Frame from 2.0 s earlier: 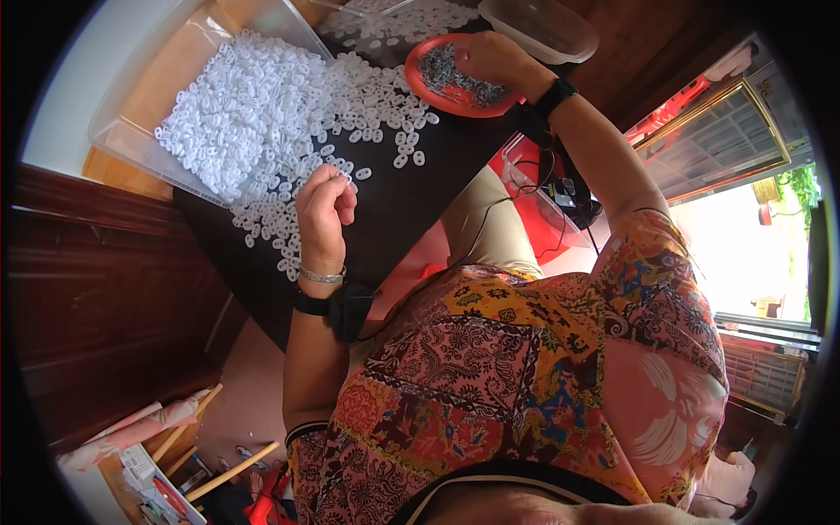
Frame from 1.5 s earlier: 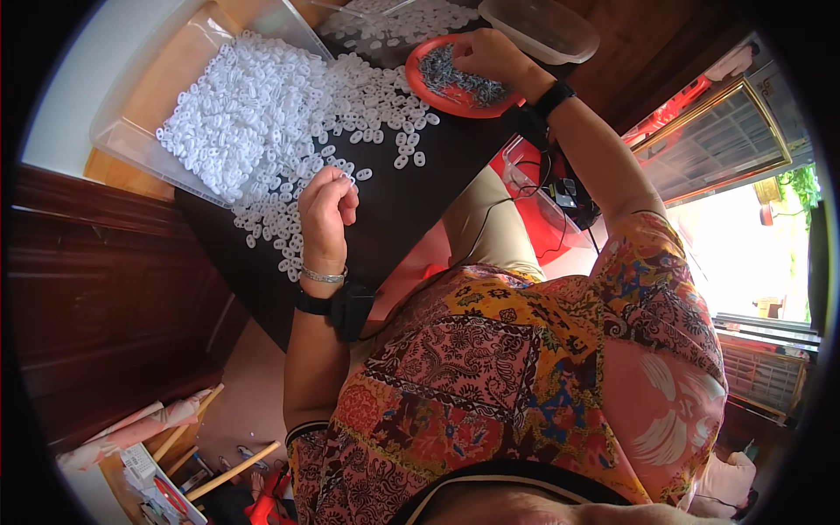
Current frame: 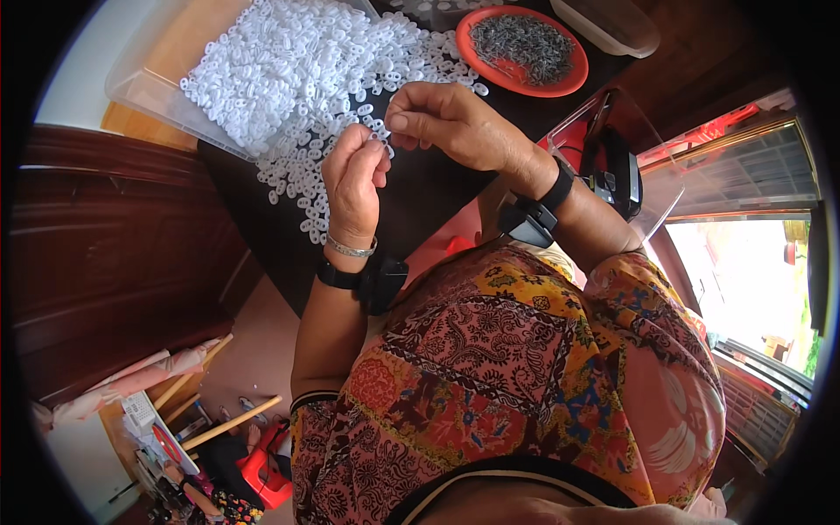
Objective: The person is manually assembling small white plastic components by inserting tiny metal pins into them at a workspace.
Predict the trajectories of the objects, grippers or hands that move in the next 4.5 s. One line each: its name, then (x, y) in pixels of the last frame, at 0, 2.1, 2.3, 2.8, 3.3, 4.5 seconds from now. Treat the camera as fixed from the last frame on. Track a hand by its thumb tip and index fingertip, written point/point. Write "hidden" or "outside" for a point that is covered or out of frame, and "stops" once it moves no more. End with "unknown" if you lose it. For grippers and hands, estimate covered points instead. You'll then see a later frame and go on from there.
white oval plastic piece: (375, 136) (389, 144) (387, 144) (390, 143) hidden (400, 139)
left hand: (375, 140)/(379, 157) (387, 147)/(383, 166) (386, 146)/(381, 165) (387, 146)/(381, 167) (396, 147)/(392, 168) (400, 149)/(401, 169)
right hand: (393, 123)/(392, 132) (397, 133)/(399, 141) (397, 136)/(402, 141) (400, 136)/(403, 142) (401, 140)/(409, 141) (409, 142)/(416, 149)

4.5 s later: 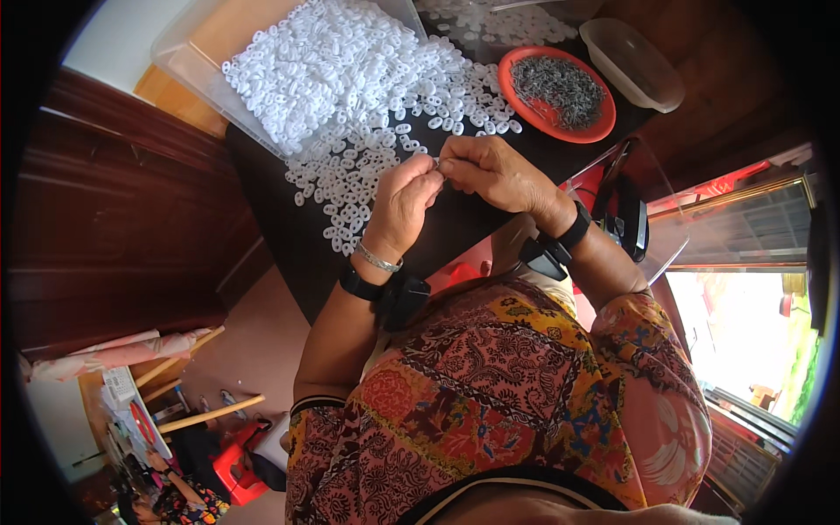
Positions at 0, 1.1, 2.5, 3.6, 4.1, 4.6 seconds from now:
white oval plastic piece: (436, 163) (405, 149) (424, 163) (432, 167) (446, 171) (443, 178)
white oval plastic piece: hidden (445, 137) (434, 145) (434, 157) (449, 161) (443, 167)
tiny metal pin: (438, 161) (403, 145) (422, 159) hidden hidden hidden
left hand: (435, 172)/(432, 191) (391, 147)/(401, 164) (422, 164)/(426, 177) (424, 161)/(431, 176) (444, 175)/(438, 185) (437, 165)/(434, 191)
right hand: (445, 167)/(449, 175) (453, 140)/(445, 140) (445, 149)/(435, 138) (435, 181)/(435, 153) (452, 188)/(445, 155) (443, 193)/(440, 161)

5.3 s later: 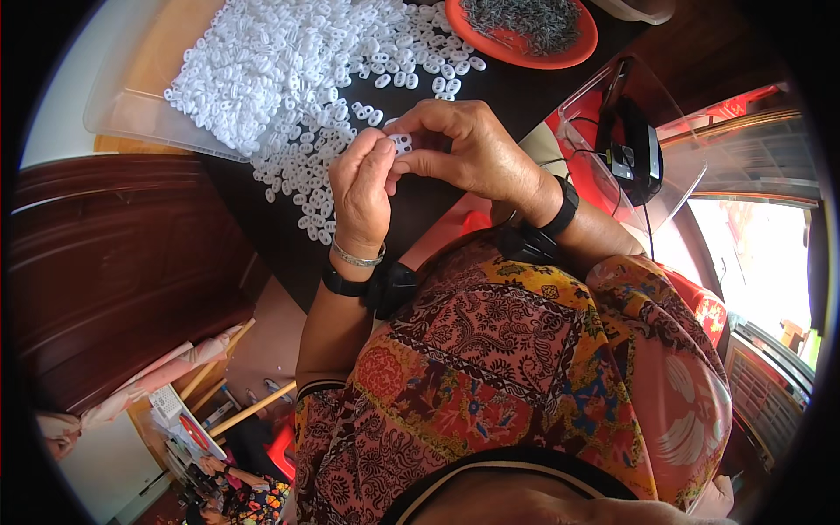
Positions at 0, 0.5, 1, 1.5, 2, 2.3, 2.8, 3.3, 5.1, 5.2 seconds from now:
white oval plastic piece: hidden hidden hidden hidden hidden hidden hidden (331, 99) (377, 123) (377, 124)
left hand: (383, 137)/(390, 166) (386, 142)/(396, 171) (383, 144)/(397, 174) (361, 125)/(378, 143) (299, 125)/(316, 136) (299, 122)/(317, 133) (302, 119)/(321, 129) (317, 116)/(332, 120) (372, 125)/(380, 135) (371, 125)/(380, 135)
right hand: (401, 165)/(396, 134) (401, 167)/(399, 141) (401, 166)/(402, 148) outside (368, 85)/(370, 80) (362, 94)/(361, 87) (354, 95)/(354, 84) (346, 102)/(342, 94) (502, 30)/(501, 27) (503, 29)/(501, 26)

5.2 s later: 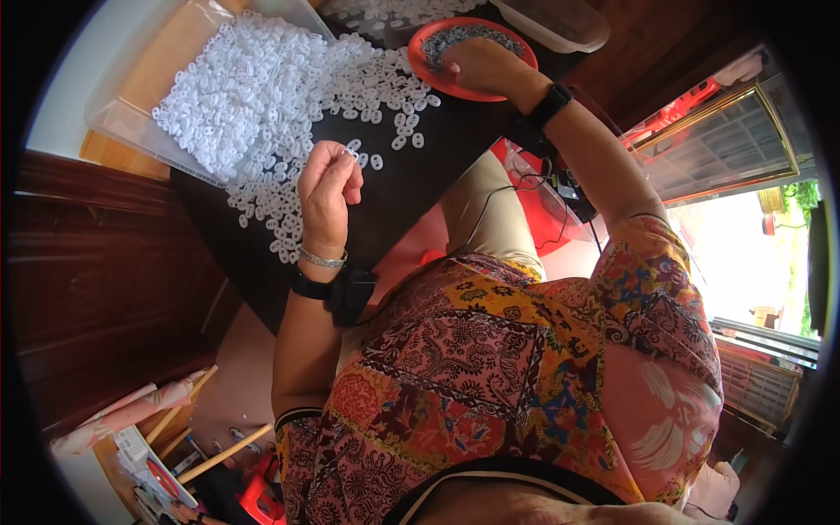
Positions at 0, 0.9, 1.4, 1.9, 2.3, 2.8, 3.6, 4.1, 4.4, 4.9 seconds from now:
right hand: (461, 71)/(459, 68) (481, 82)/(483, 77) (474, 80)/(474, 74) (478, 81)/(478, 75) (475, 49)/(479, 42) (472, 57)/(472, 57) (360, 121)/(368, 138) (354, 138)/(358, 149) (356, 144)/(361, 152) (356, 149)/(364, 146)

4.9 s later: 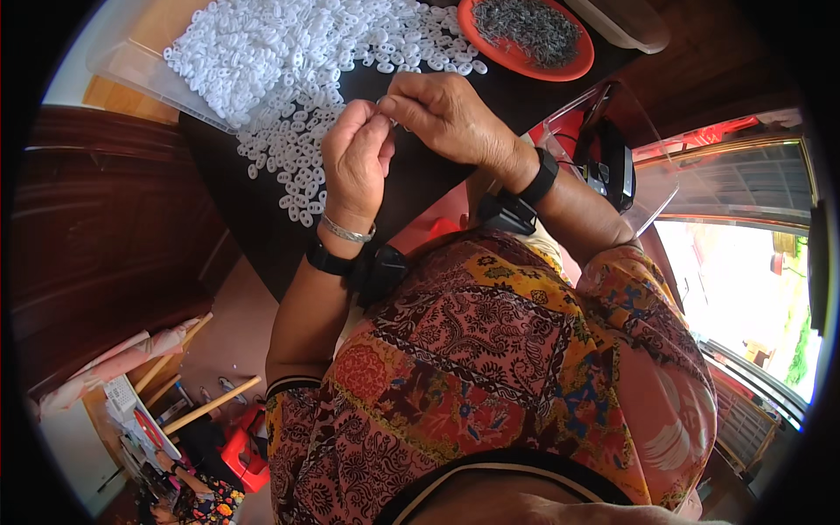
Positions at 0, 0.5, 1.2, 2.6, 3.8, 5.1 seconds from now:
white oval plastic piece: (384, 107) (385, 102) hidden (335, 94) (371, 111) (378, 116)
white oval plastic piece: hidden hidden hidden (399, 67) (385, 94) (385, 98)
left hand: (382, 113)/(390, 127) (378, 109)/(383, 125) (412, 125)/(416, 138) (331, 95)/(340, 106) (358, 110)/(374, 121) (374, 115)/(382, 131)
right hand: (388, 106)/(396, 105) (400, 102)/(394, 100) (421, 116)/(423, 113) (405, 75)/(406, 61) (399, 95)/(392, 86) (396, 101)/(390, 87)

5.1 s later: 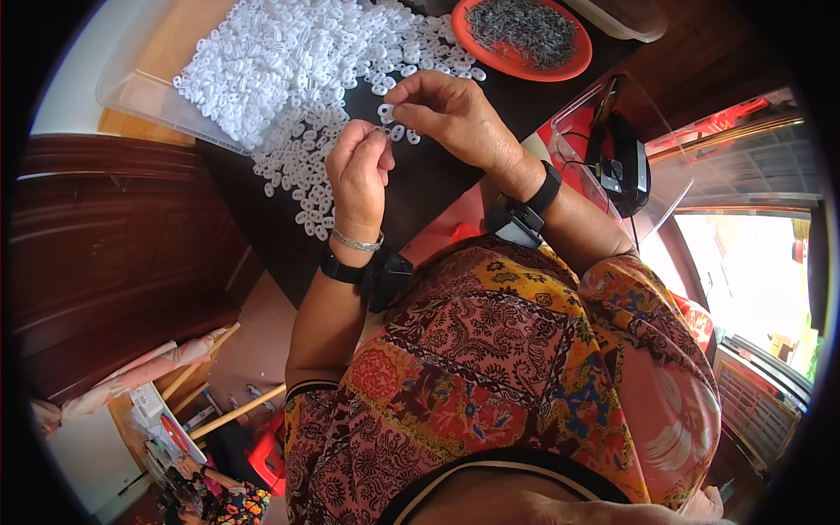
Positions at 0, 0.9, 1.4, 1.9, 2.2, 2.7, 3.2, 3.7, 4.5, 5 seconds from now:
white oval plastic piece: (381, 131) (380, 132) (384, 132) (396, 140) (401, 141) (403, 143) (407, 144) (413, 141) hidden hidden
white oval plastic piece: (386, 113) (388, 116) (386, 123) (398, 130) (403, 134) (403, 136) (407, 139) (412, 137) hidden hidden
left hand: (377, 130)/(386, 145) (378, 132)/(385, 144) (381, 131)/(389, 145) (382, 129)/(398, 144) (396, 132)/(409, 148) (383, 129)/(399, 153) (389, 132)/(406, 156) (394, 135)/(410, 158) (324, 115)/(339, 125) (333, 111)/(349, 122)
right hand: (397, 115)/(390, 102) (400, 115)/(394, 111) (398, 127)/(393, 119) (404, 149)/(400, 123) (406, 155)/(401, 131) (401, 158)/(396, 126) (404, 156)/(400, 132) (414, 140)/(411, 126) (430, 58)/(432, 59) (413, 70)/(415, 65)

